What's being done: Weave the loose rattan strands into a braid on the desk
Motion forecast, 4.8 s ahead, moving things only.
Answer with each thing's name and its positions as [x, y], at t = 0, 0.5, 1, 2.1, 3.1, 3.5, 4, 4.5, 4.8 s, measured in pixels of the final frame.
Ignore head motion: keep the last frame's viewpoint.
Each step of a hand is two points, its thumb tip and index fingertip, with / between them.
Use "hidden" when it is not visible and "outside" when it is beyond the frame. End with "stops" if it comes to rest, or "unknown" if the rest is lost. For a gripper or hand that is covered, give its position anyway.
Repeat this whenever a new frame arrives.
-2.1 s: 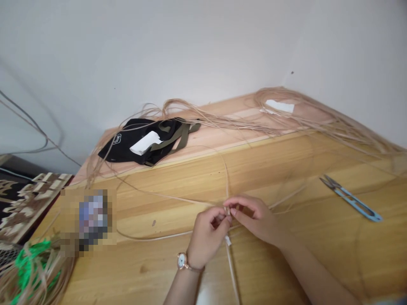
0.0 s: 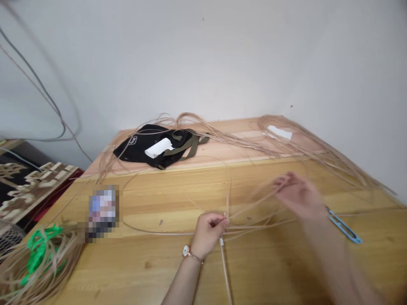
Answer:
left hand: [230, 219]/[229, 229] [232, 222]/[231, 231] [232, 222]/[231, 229] [234, 227]/[231, 225] [232, 226]/[228, 209] [232, 226]/[229, 213] stops
right hand: [289, 175]/[291, 181] [267, 207]/[260, 191] unknown

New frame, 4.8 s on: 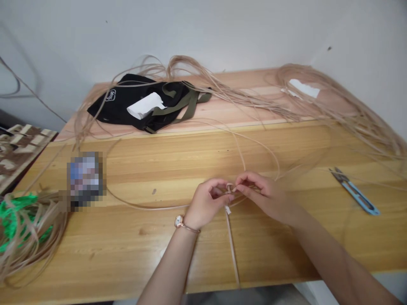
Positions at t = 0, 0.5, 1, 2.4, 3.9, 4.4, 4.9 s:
left hand: [237, 198]/[231, 187] [236, 198]/[235, 187] [236, 196]/[233, 184] [236, 195]/[229, 179] [236, 197]/[233, 194] [236, 196]/[234, 191] [235, 197]/[235, 195]
right hand: [239, 186]/[237, 189] [238, 183]/[236, 182] [236, 185]/[233, 183] [238, 186]/[235, 189] [231, 183]/[226, 184] [232, 183]/[225, 177] [231, 184]/[226, 177]

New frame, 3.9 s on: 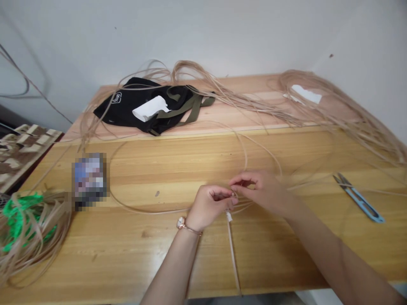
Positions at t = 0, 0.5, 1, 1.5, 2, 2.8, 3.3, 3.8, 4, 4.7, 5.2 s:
right hand: [235, 187]/[230, 188] [235, 186]/[228, 181] [234, 188]/[229, 181] [245, 187]/[237, 173] [251, 196]/[245, 195] [252, 197]/[247, 198] [248, 202]/[243, 207] [257, 204]/[247, 199] [263, 207]/[253, 198] [241, 202]/[240, 204] [241, 199]/[246, 205]

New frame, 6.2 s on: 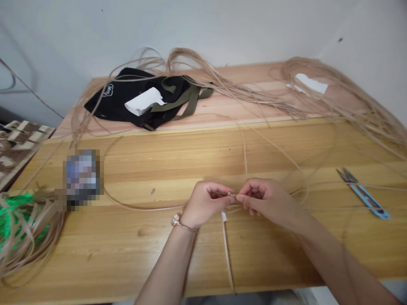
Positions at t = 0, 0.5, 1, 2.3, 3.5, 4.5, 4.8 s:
right hand: [238, 197]/[242, 202] [239, 198]/[243, 202] [239, 197]/[239, 205] [243, 199]/[239, 201] [241, 196]/[241, 203] [237, 196]/[233, 197] [236, 194]/[233, 198]

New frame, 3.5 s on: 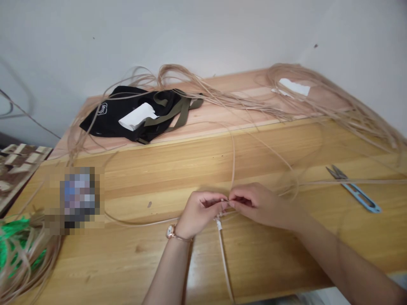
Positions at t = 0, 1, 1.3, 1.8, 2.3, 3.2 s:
right hand: [235, 203]/[236, 210] [231, 203]/[228, 204] [230, 201]/[228, 204] [231, 198]/[227, 200] [232, 201]/[228, 204] [244, 197]/[242, 200]

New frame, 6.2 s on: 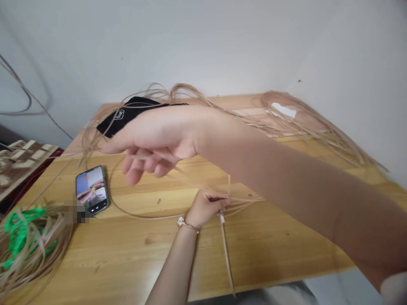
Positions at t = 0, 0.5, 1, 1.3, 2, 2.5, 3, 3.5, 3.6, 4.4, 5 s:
tan rattan braid with loose strands: [225, 206] [228, 203] [228, 207] [225, 206] [228, 207] [229, 210] [231, 212] [231, 211] [232, 211] stops
left hand: [231, 202]/[232, 198] [231, 201]/[231, 198] [233, 201]/[232, 199] [228, 195]/[230, 201] [228, 200]/[229, 214] [228, 203]/[229, 216] [228, 205]/[230, 218] [230, 204]/[233, 214] [231, 203]/[233, 211] [229, 203]/[230, 210] [229, 203]/[230, 208]
right hand: [100, 148]/[115, 164] [86, 143]/[89, 155] [94, 186]/[128, 184] [227, 180]/[237, 191] [229, 190]/[228, 198] [230, 190]/[229, 197] [230, 192]/[232, 201] [232, 191]/[229, 194] [233, 189]/[230, 195] [232, 188]/[229, 191] [234, 187]/[232, 191]

